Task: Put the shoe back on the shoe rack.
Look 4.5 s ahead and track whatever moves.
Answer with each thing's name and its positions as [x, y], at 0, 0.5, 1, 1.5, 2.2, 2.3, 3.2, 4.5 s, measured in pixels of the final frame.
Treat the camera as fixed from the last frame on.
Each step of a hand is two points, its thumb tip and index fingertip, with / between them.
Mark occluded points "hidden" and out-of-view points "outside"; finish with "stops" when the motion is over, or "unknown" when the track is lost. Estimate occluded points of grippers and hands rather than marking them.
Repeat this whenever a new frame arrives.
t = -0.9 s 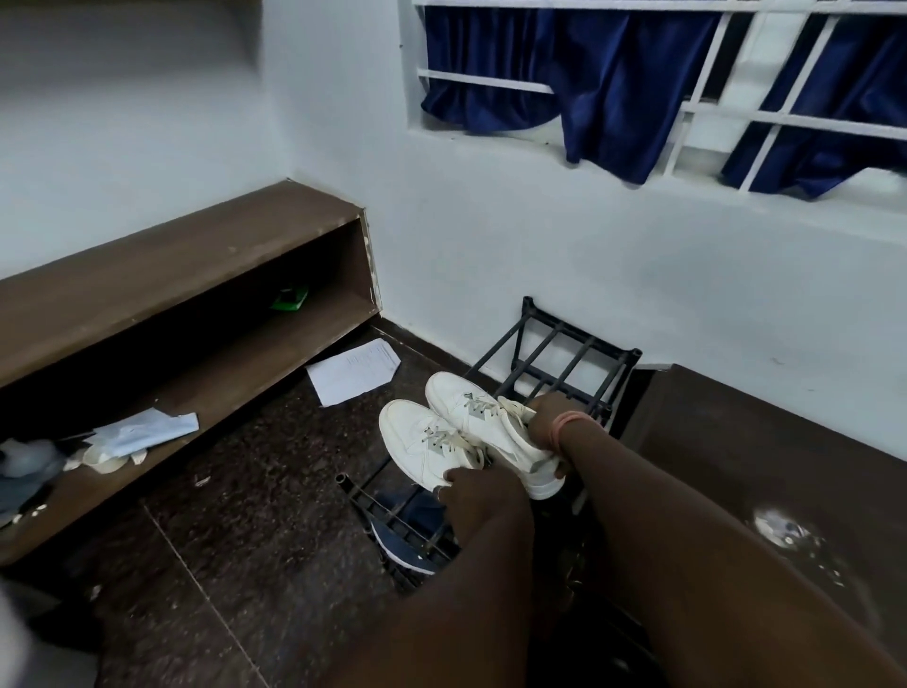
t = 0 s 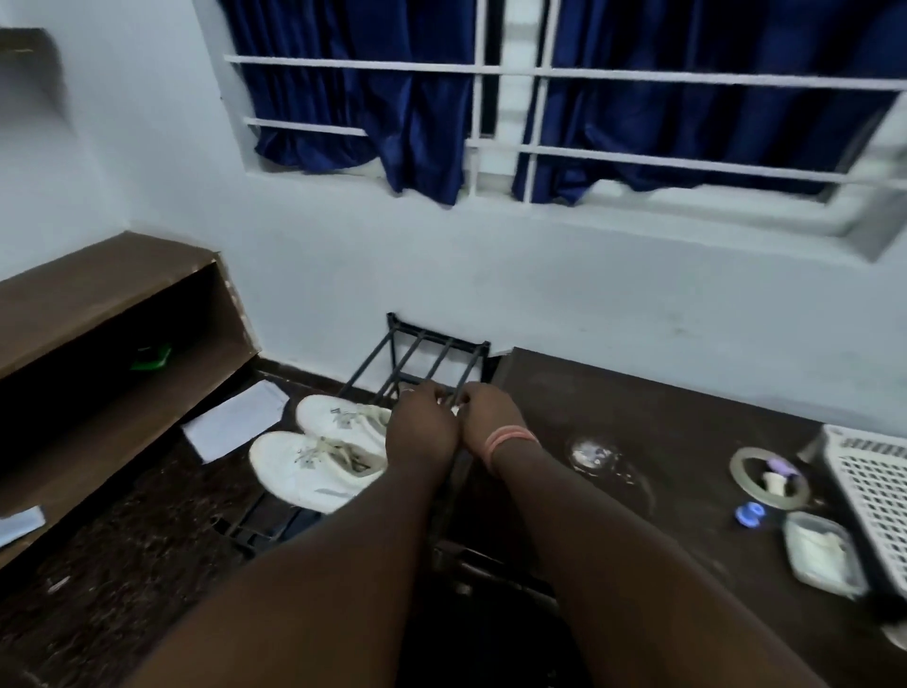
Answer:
small clear plastic box with white contents: [823, 553] [823, 553] [836, 544] [862, 515] outside outside hidden outside
clear tape roll: [768, 478] [768, 478] [768, 478] [768, 478] [768, 478] [768, 478] [774, 477] outside
left hand: [441, 406]/[445, 394] [688, 447]/[693, 434] [837, 567]/[834, 574] [828, 485]/[818, 480] [897, 470]/[889, 490] [878, 460]/[873, 478] [740, 467]/[729, 465] [885, 503]/[878, 514]
right hand: [466, 411]/[461, 409] [724, 457]/[719, 472] [829, 575]/[817, 571] [893, 536]/[882, 558] outside outside [895, 446]/[887, 455] outside

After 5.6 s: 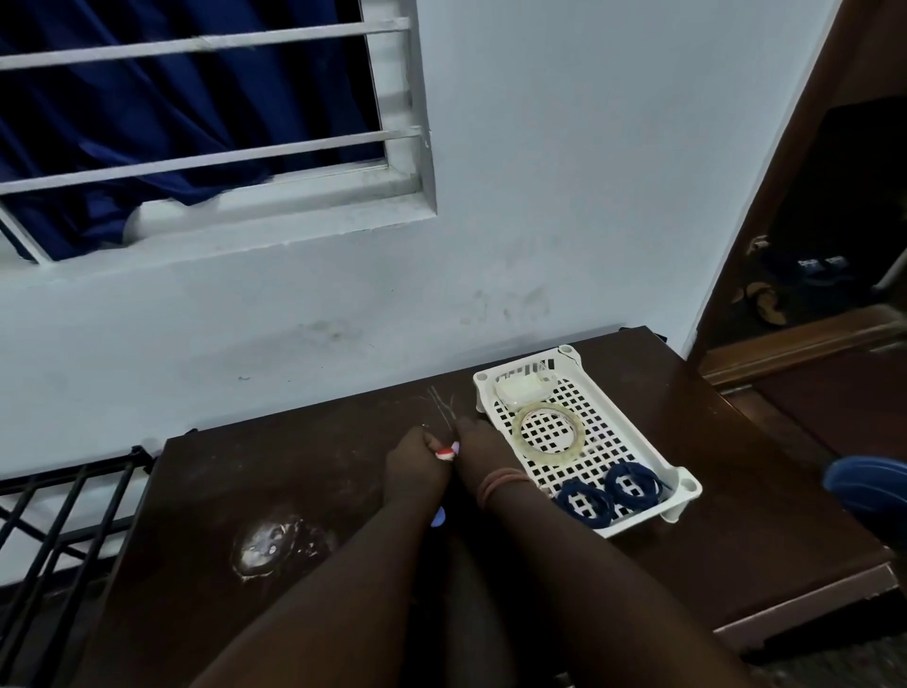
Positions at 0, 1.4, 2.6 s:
small white and red bottle: [444, 454] [578, 403] hidden
small purple bottle: [456, 447] hidden [589, 403]
small blue bottle: [438, 518] [438, 518] [468, 482]
left hand: [444, 449]/[440, 451] [570, 421]/[560, 394] [469, 485]/[464, 485]
right hand: [454, 445]/[454, 430] [590, 414]/[569, 397] [602, 410]/[591, 395]

